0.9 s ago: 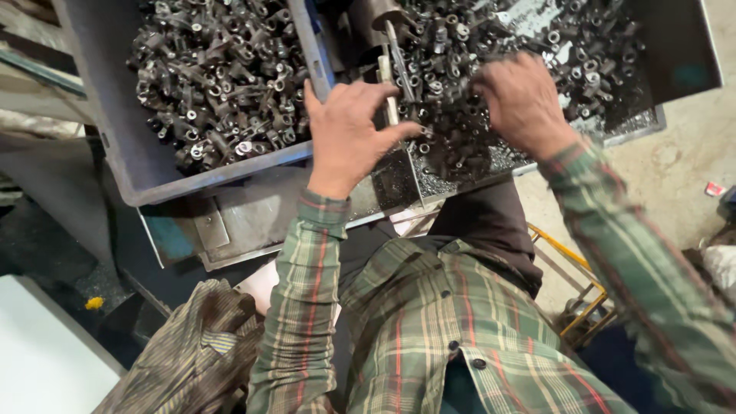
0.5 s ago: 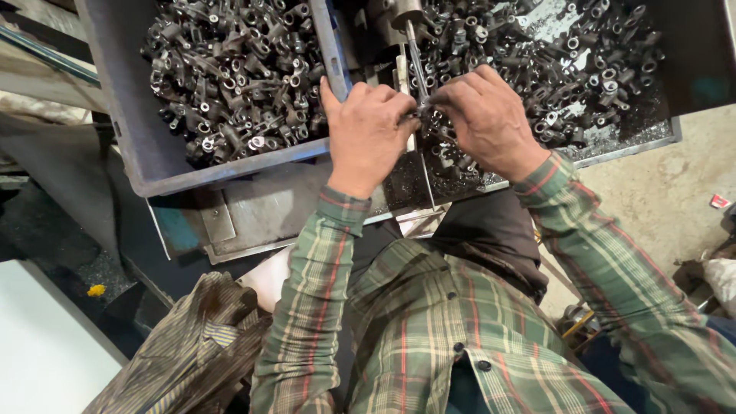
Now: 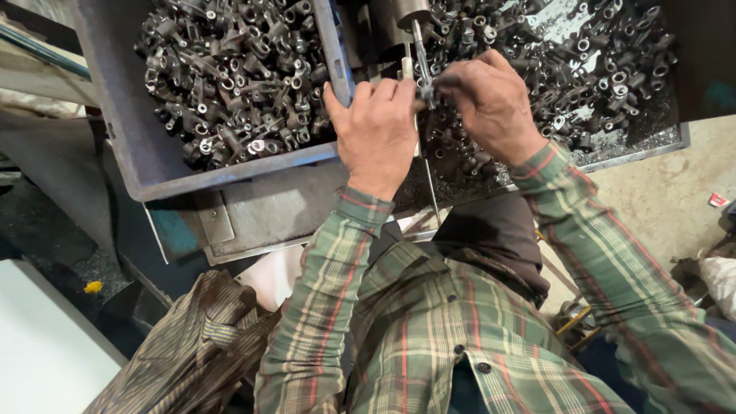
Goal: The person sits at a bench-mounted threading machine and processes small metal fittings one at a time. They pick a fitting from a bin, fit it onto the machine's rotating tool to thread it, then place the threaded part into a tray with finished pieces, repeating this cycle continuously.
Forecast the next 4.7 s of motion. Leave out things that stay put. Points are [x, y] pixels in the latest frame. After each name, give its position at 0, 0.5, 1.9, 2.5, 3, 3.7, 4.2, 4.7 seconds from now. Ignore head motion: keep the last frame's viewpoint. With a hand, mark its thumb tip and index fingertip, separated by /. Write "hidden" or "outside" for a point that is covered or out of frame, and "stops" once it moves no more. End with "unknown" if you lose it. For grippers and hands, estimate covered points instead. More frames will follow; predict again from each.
small dark metal fitting: [427, 94] [411, 100] hidden hidden hidden hidden hidden hidden
small dark metal fitting: hidden hidden [430, 102] [423, 93] [415, 119] hidden hidden hidden
small dark metal fitting: hidden hidden hidden hidden hidden [461, 123] [428, 110] [425, 89]
left hand: [408, 97]/[407, 86] [401, 108]/[395, 99] [410, 111]/[410, 105] [400, 105]/[406, 87] [404, 123]/[398, 122] [431, 133]/[412, 102] [413, 116]/[413, 112] [407, 102]/[410, 100]
right hand: [448, 85]/[444, 78] [430, 97]/[427, 90] [445, 104]/[444, 82] [439, 69]/[434, 72] [429, 101]/[427, 103] [476, 124]/[479, 110] [443, 93]/[444, 95] [437, 52]/[442, 94]

